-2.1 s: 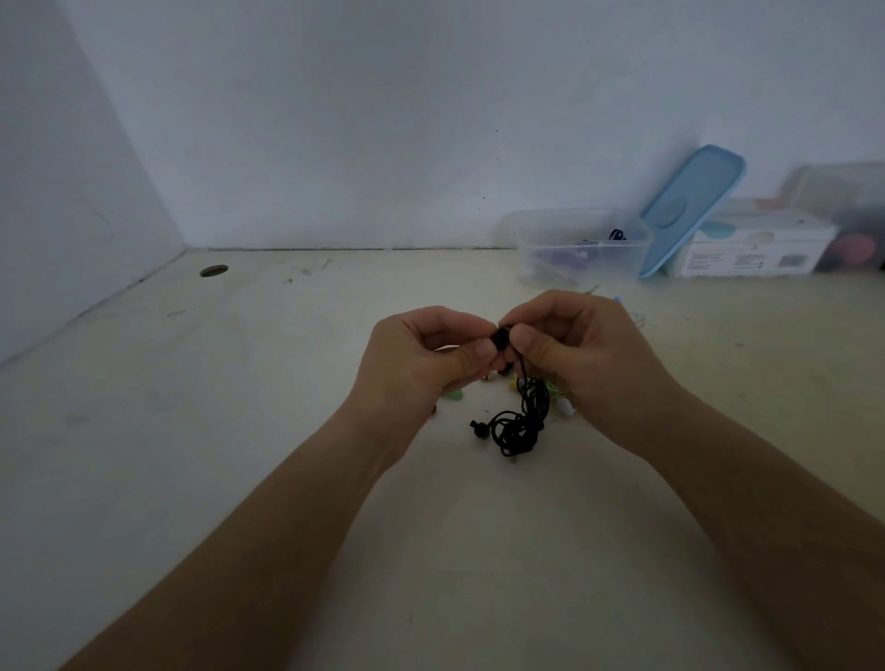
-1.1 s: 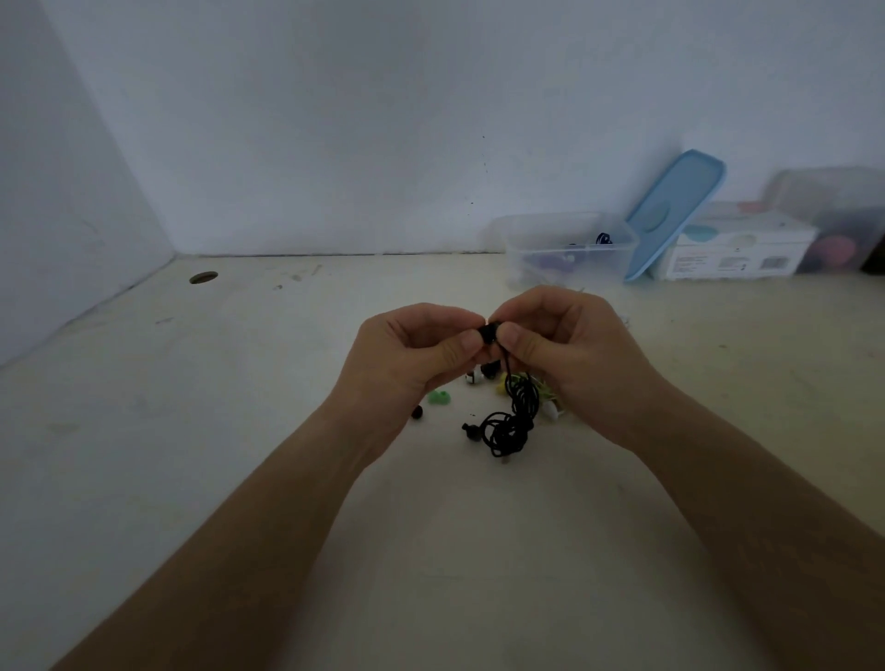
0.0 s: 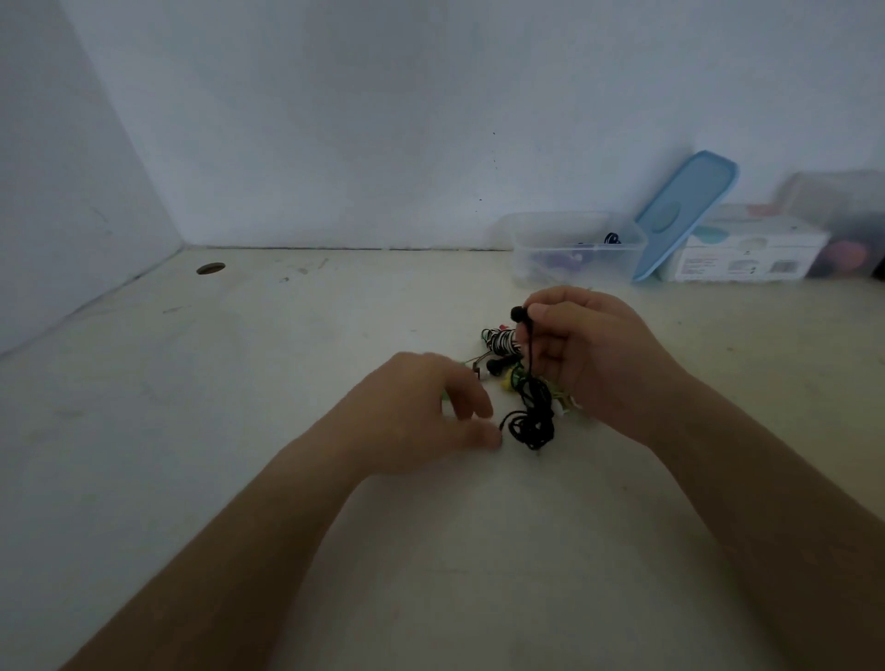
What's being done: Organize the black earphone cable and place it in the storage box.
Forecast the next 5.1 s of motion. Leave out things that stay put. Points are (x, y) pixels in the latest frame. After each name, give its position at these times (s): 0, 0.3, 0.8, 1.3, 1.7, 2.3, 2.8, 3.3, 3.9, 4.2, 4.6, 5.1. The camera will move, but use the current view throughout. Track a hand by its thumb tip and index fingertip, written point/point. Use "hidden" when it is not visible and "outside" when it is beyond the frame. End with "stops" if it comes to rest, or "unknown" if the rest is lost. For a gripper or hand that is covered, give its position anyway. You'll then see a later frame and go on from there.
black earphones: (532, 415) (526, 416) (511, 424) (512, 403) (512, 411) (516, 415) (519, 415) (517, 411) (520, 412) (520, 417) stops
black ear tip: hidden hidden hidden hidden hidden hidden (476, 339) (472, 336) (476, 340) (476, 347) stops
left hand: (498, 427)/(491, 414) (481, 424)/(491, 419) (487, 382)/(491, 379) (480, 344)/(486, 340) (429, 383)/(430, 379) (442, 365)/(442, 364) (464, 351)/(474, 329) (465, 345)/(465, 324) (463, 350)/(473, 327) (466, 357)/(473, 333) (469, 368)/(475, 348) (472, 363)/(480, 346)
right hand: (525, 315)/(521, 316) (523, 321)/(524, 313) (519, 345)/(500, 342) (481, 332)/(491, 340) (502, 325)/(502, 346) (501, 329)/(496, 354) (501, 339)/(493, 337) (501, 343)/(488, 332) (498, 343)/(487, 332) (496, 348)/(486, 340) stops

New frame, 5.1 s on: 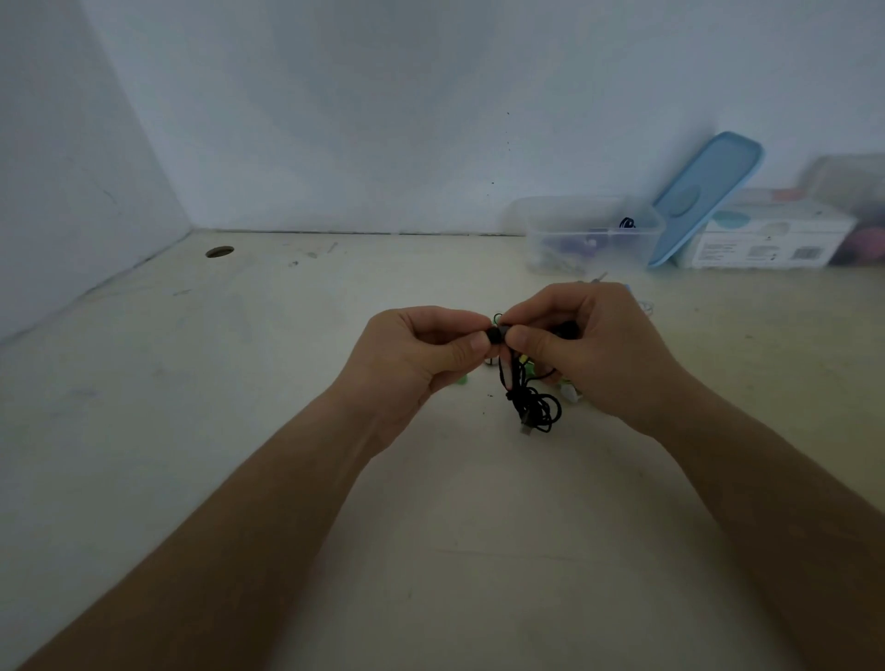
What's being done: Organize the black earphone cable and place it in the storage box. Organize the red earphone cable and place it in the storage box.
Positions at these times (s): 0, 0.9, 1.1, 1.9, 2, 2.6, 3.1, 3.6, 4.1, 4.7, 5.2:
black earphones: (531, 401) (526, 402) (531, 383) (554, 238) (566, 209) (574, 227) stops
red and white earphones: hidden hidden hidden (574, 298) (574, 298) (574, 298) (574, 298) (565, 301) (596, 274) (631, 217) (585, 302)
black ear tip: (494, 335) (497, 330) (513, 303) hidden hidden hidden hidden hidden hidden hidden hidden
left hand: (489, 345)/(496, 328) (491, 339)/(492, 322) (497, 321)/(501, 315) (563, 209)/(538, 209) (571, 181)/(546, 189) (554, 191)/(565, 193) (552, 228)/(566, 232) (529, 313)/(525, 291) (514, 320)/(525, 294) (528, 309)/(536, 279) (525, 341)/(535, 318)
right hand: (506, 332)/(500, 322) (508, 327)/(500, 320) (524, 309)/(513, 304) (585, 214)/(566, 205) (594, 187)/(586, 185) (605, 177)/(607, 195) (632, 195)/(614, 200) (603, 299)/(554, 278) (612, 274)/(607, 262) (633, 202)/(601, 202) (587, 282)/(565, 277)

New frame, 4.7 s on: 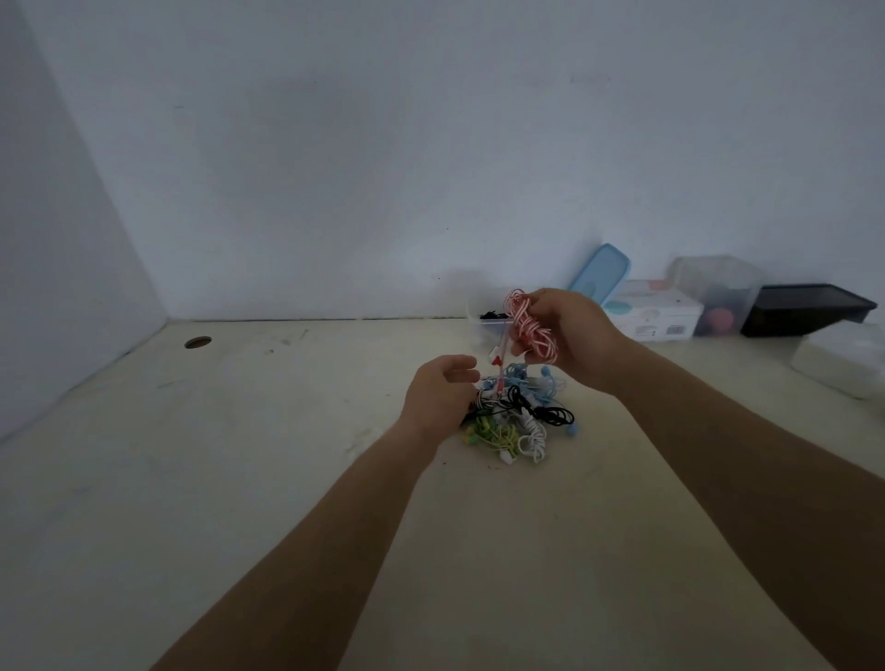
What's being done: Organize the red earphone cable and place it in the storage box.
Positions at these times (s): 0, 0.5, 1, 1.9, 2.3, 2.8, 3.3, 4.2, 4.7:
red and white earphones: (530, 331) (500, 395) (521, 498) (512, 486) (508, 463) (480, 458) stops
left hand: (468, 392)/(474, 366) (463, 424)/(471, 404) (459, 490)/(451, 488) (458, 427)/(456, 439) (359, 385)/(361, 394) (383, 430)/(380, 432) (393, 407)/(394, 407) (423, 422)/(420, 390) (420, 413)/(413, 390)
right hand: (534, 315)/(512, 315) (505, 376)/(490, 373) (500, 457)/(483, 453) (458, 439)/(448, 424) (446, 409)/(438, 398) (433, 403)/(423, 394) (437, 408)/(431, 401) stops

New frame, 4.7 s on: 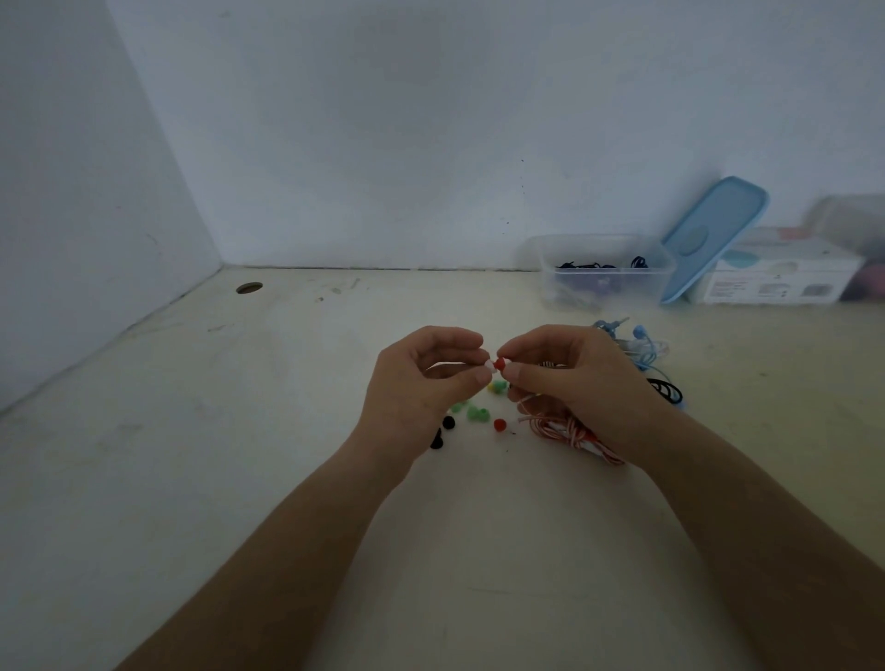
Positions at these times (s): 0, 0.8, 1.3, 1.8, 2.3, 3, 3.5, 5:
left hand: (490, 371)/(481, 342) (496, 373)/(485, 352) (492, 374)/(484, 356) (492, 375)/(486, 352) (491, 376)/(487, 353) (490, 377)/(484, 358) (486, 379)/(482, 362) (488, 368)/(490, 354)

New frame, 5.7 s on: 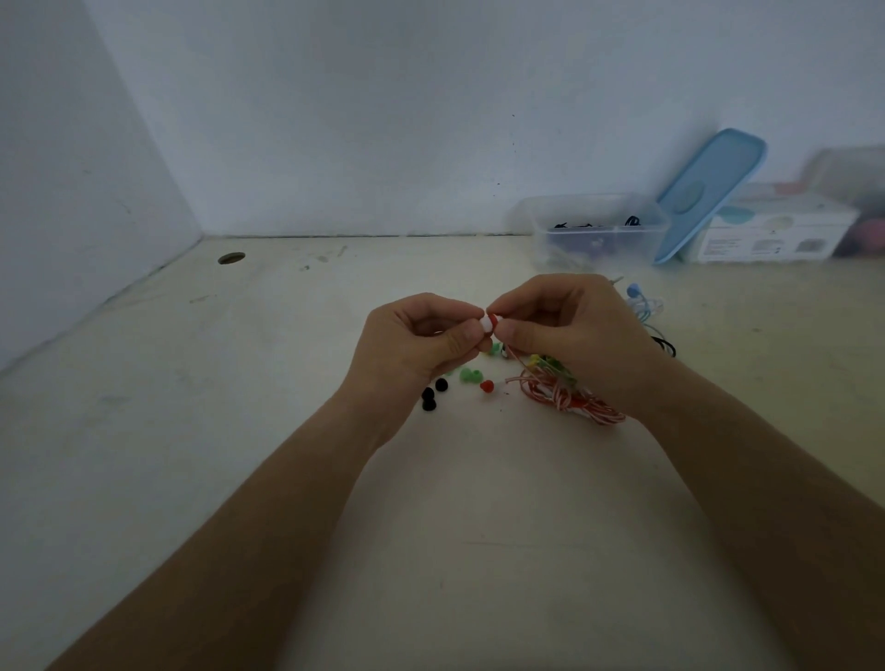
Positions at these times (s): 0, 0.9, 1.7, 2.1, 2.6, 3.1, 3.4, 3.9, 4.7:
red and white earphones: (564, 397) (560, 397) (560, 398) (559, 398) (561, 396) (562, 397) (561, 399) (554, 406) (540, 385)
white ear tip: (487, 324) (486, 326) (488, 320) (488, 324) (519, 306) (511, 316) (520, 318) hidden hidden
left hand: (485, 327)/(483, 316) (482, 327)/(485, 320) (479, 324)/(486, 312) (483, 328)/(487, 319) (489, 360)/(486, 351) (483, 383)/(486, 378) (477, 371)/(486, 369) (489, 351)/(490, 340) (401, 350)/(419, 349)
right hand: (497, 328)/(489, 313) (495, 329)/(484, 312) (496, 324)/(488, 307) (492, 324)/(483, 312) (510, 316)/(495, 306) (505, 339)/(506, 312) (513, 327)/(506, 307) (517, 326)/(496, 321) (499, 318)/(490, 309)

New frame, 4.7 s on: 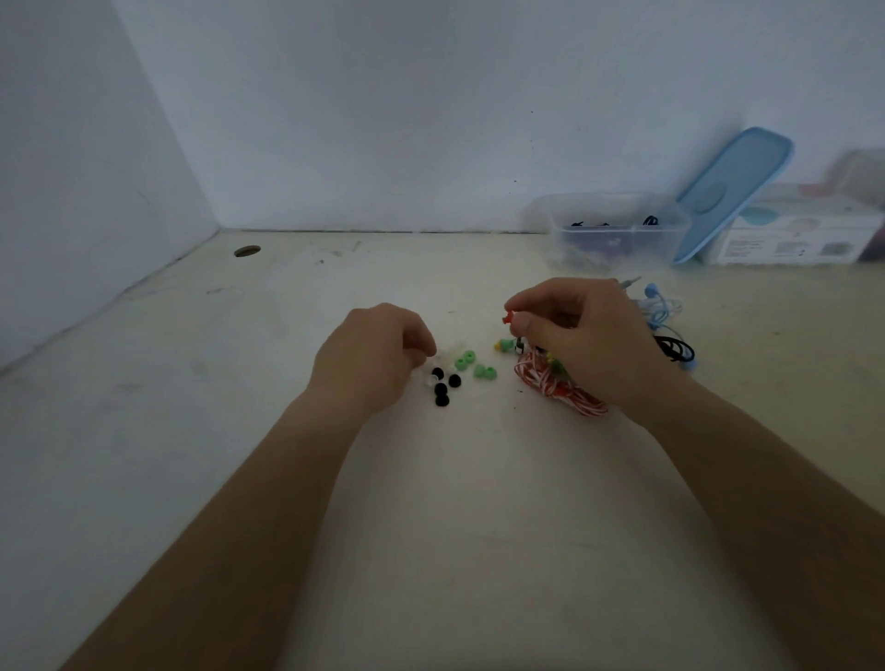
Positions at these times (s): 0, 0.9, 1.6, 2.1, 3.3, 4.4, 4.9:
left hand: (415, 346)/(433, 344) (405, 333)/(414, 315) (486, 342)/(487, 311) (490, 345)/(488, 303) (490, 334)/(484, 307) stops
right hand: (515, 315)/(506, 305) (511, 324)/(500, 317) (505, 331)/(494, 325) (509, 326)/(498, 319) stops

